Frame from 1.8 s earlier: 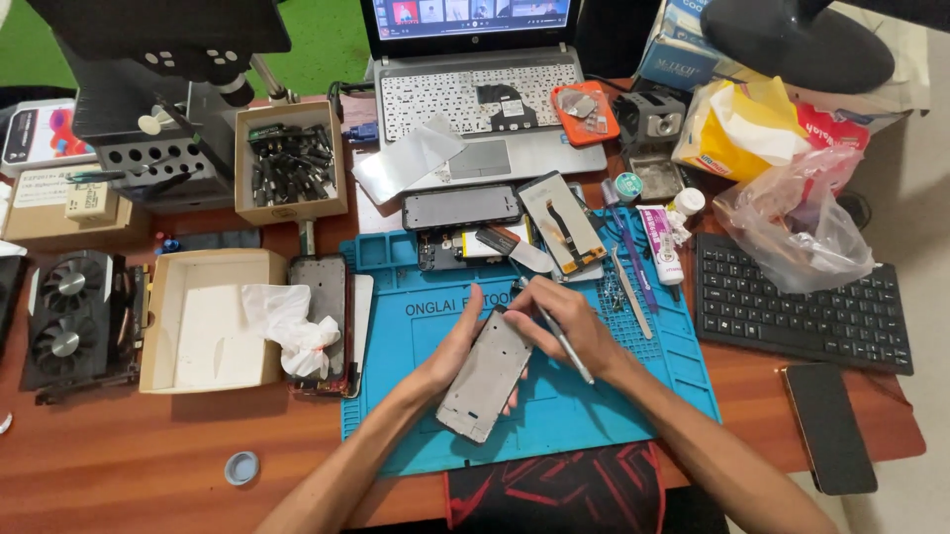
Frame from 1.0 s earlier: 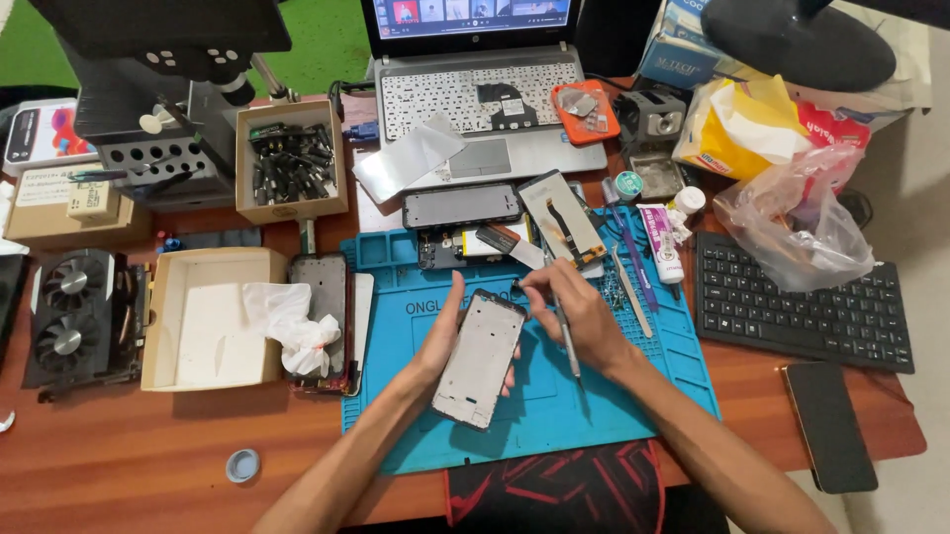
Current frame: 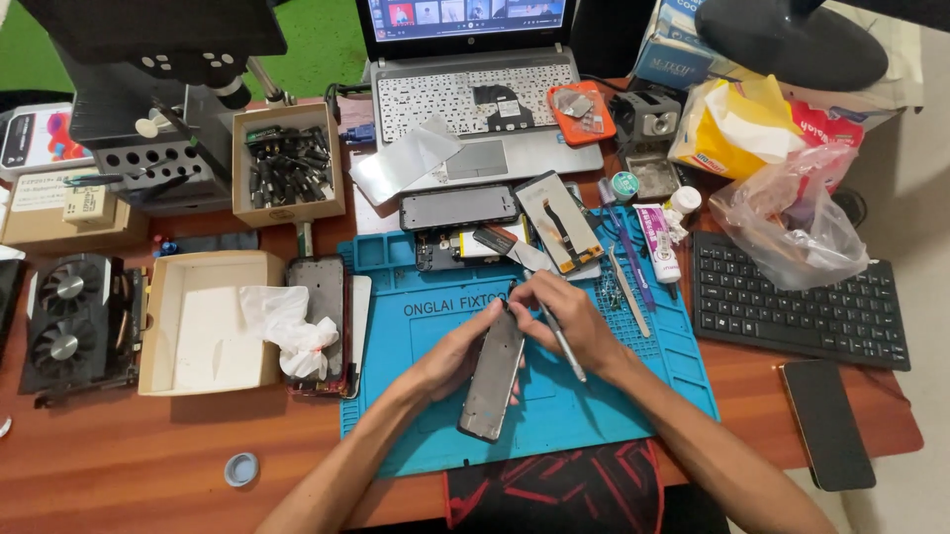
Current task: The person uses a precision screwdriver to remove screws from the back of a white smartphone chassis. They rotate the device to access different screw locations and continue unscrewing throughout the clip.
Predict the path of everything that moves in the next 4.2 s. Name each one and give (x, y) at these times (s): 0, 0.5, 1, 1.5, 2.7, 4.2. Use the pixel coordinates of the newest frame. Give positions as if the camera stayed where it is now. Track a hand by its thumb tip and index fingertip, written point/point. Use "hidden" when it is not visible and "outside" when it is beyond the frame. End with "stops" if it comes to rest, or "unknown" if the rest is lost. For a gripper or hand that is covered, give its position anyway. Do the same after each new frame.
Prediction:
silver smartphone chassis: (493, 374) (501, 374) (500, 374) (499, 374) (473, 354) (476, 354)
left hand: (501, 303)/(535, 328) (508, 307)/(541, 326) (506, 304)/(535, 333) (504, 305)/(537, 330) (470, 279)/(527, 339) (470, 270)/(530, 337)
right hand: (509, 308)/(510, 303) (504, 314)/(516, 304) (507, 311)/(517, 306) (506, 311)/(518, 308) (513, 296)/(510, 287) (540, 286)/(537, 299)

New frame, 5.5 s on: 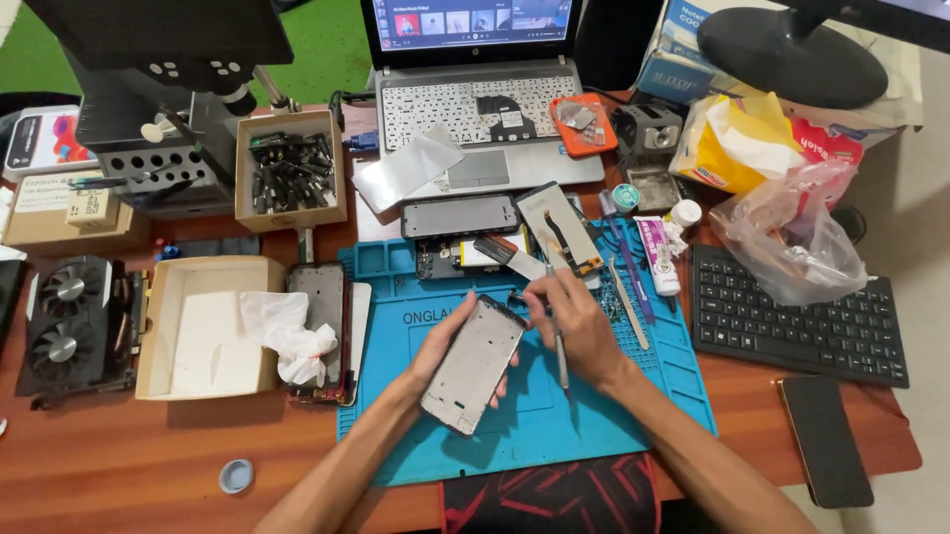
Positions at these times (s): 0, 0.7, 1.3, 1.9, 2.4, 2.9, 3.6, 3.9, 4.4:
silver smartphone chassis: (473, 363) (478, 353) (469, 310) (444, 306) (447, 305) (442, 303) (436, 295) (440, 287) (445, 293)
slim silver precision tool: (560, 341) (591, 317) (587, 310) (558, 349) (550, 350) (557, 358) (543, 358) (535, 359) (531, 360)
left hand: (467, 286)/(522, 349) (492, 313)/(524, 328) (504, 326)/(484, 252) (478, 308)/(474, 279) (477, 298)/(477, 270) (471, 305)/(478, 275) (471, 312)/(479, 270) (469, 313)/(477, 276) (473, 318)/(485, 286)
right hand: (524, 295)/(524, 294) (524, 298)/(559, 298) (524, 274)/(561, 283) (516, 319)/(523, 313) (513, 316)/(521, 315) (518, 320)/(523, 321) (505, 334)/(506, 329) (500, 333)/(499, 332) (494, 336)/(498, 338)

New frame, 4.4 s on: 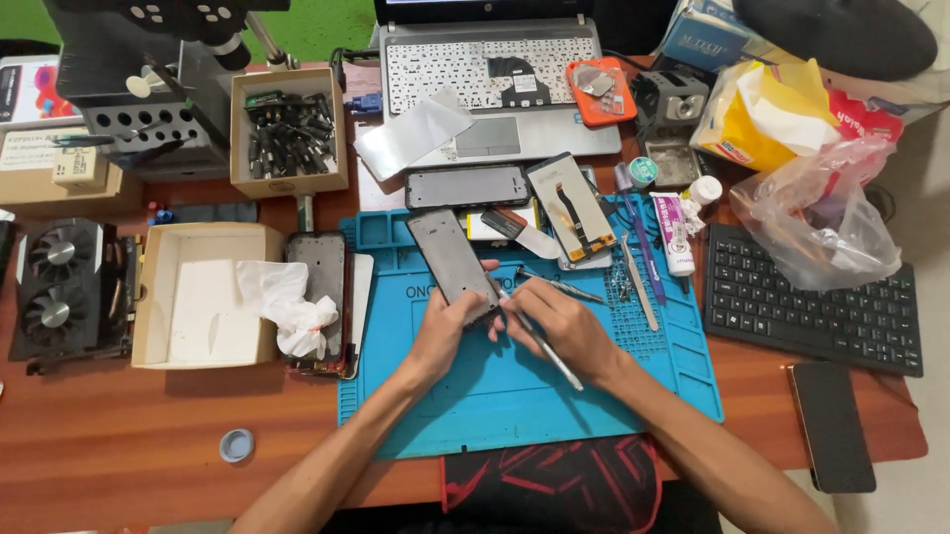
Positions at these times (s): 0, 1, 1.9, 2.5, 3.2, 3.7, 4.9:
silver smartphone chassis: (453, 267) (455, 266) (444, 272) (431, 278) (440, 280) stops
left hand: (481, 294)/(495, 261) (484, 293)/(499, 264) (498, 282)/(472, 254) (478, 283)/(463, 259) (486, 287)/(473, 272) stops
right hand: (503, 314)/(507, 315) (505, 316)/(511, 323) (510, 313)/(509, 310) (505, 327)/(513, 325) (501, 327)/(512, 327) (503, 333)/(516, 332) (502, 323)/(512, 328)

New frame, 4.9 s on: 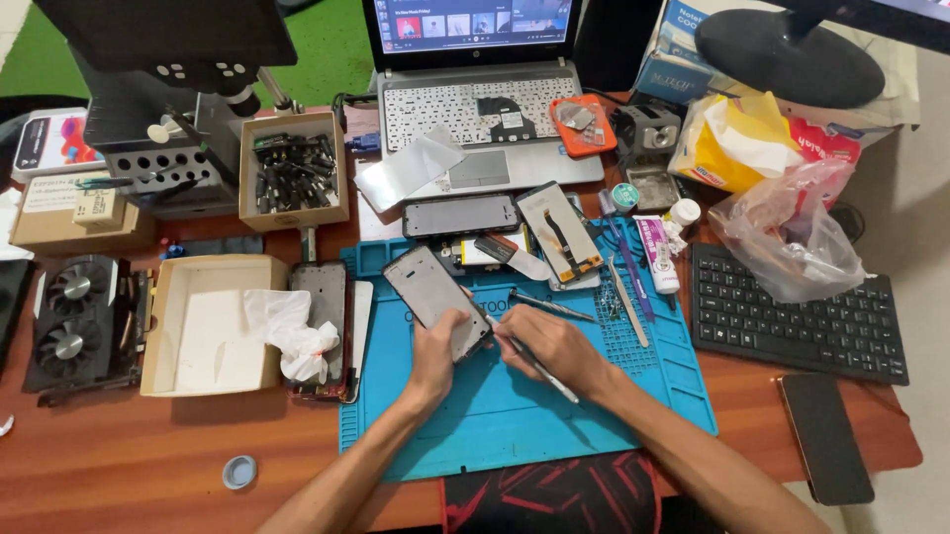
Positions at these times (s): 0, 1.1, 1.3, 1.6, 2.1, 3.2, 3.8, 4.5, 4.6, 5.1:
silver smartphone chassis: (438, 303) (435, 303) (430, 302) (426, 301) (430, 301) (424, 300) (421, 298) stops
slim silver precision tool: (534, 360) (538, 366) (539, 371) (543, 375) (536, 366) (541, 372) stops
left hand: (477, 313)/(468, 290) (478, 310)/(469, 293) (476, 307)/(465, 291) (457, 308)/(459, 291) (474, 311)/(468, 290) (455, 305)/(456, 289) (450, 305)/(453, 288) stops

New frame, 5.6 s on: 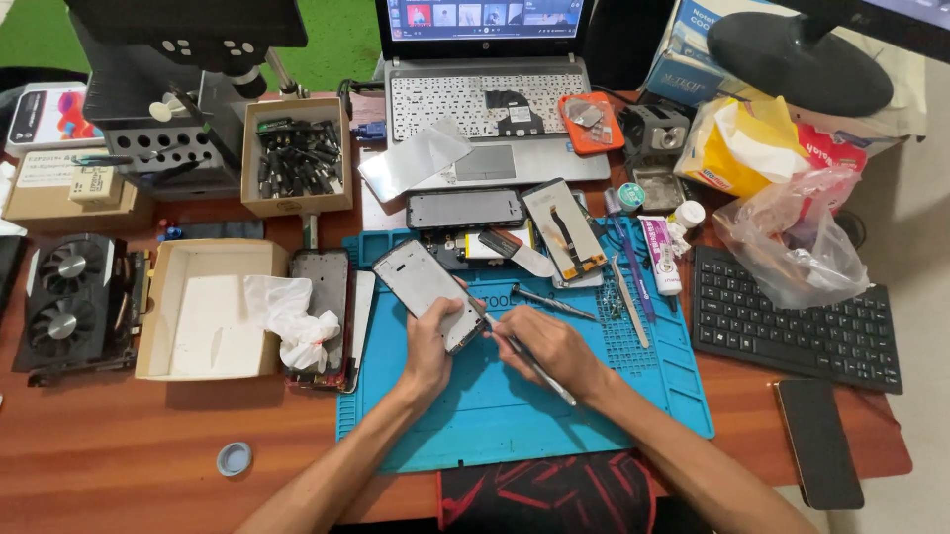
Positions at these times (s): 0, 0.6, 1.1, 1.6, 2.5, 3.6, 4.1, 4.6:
silver smartphone chassis: (430, 295) (423, 290) (423, 290) (428, 293) (431, 293) (436, 293) (446, 300) (454, 304)
slim silver precision tool: (534, 365) (556, 359) (553, 365) stops
left hand: (460, 303)/(464, 285) (463, 295)/(453, 279) (455, 297)/(459, 278) (464, 299)/(463, 277) (471, 301)/(464, 279) (440, 278)/(466, 269) (454, 284)/(471, 278) (477, 295)/(478, 283)
right hand: (492, 339)/(500, 339) (506, 324)/(508, 320) (504, 333)/(507, 331) (502, 332)/(505, 331) (501, 339)/(511, 338) (504, 338)/(512, 336) (501, 338)/(509, 337) (500, 328)/(506, 327)

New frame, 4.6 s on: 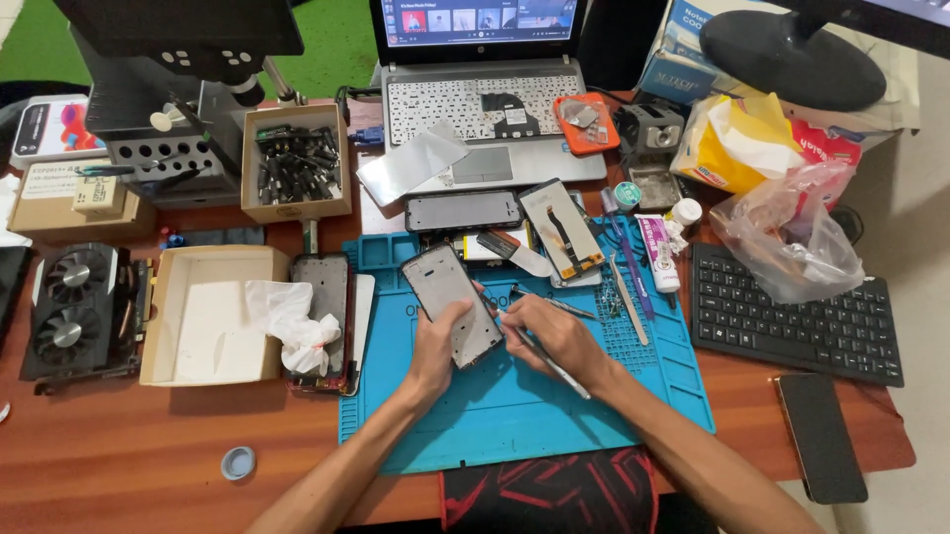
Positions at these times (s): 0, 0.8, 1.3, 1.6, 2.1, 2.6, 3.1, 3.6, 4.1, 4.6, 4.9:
right hand: (499, 328)/(505, 327) (498, 334)/(509, 331) (499, 345)/(511, 347) (495, 332)/(505, 337) (495, 341)/(508, 339) (497, 334)/(508, 335) (497, 331)/(504, 332) (497, 339)/(506, 341) (498, 326)/(502, 323) (498, 321)/(502, 315) (495, 327)/(500, 324)

